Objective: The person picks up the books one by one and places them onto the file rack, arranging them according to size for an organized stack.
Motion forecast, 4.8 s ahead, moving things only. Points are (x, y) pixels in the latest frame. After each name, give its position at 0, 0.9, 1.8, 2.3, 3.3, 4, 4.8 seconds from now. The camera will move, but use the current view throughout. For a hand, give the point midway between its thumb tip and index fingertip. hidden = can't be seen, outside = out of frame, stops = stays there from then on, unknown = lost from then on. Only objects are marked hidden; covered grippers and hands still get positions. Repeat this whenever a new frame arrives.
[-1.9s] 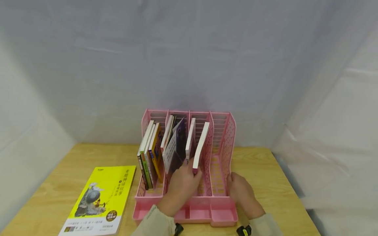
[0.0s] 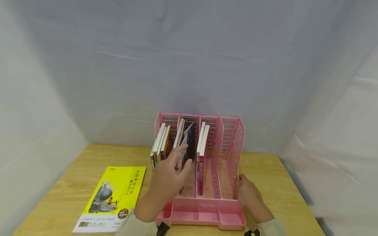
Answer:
yellow paperback book: (113, 198) (113, 198) (117, 197) (119, 184) (125, 152) (123, 169) (123, 168)

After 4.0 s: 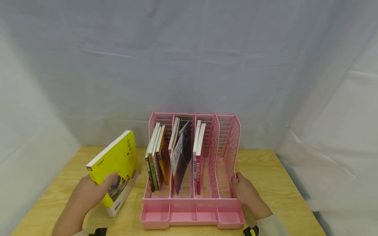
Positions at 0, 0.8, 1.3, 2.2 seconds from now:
yellow paperback book: (116, 172) (116, 172) (115, 177) (118, 188)
left hand: (113, 169) (114, 174) (114, 180) (117, 192)
right hand: (228, 172) (227, 179) stops

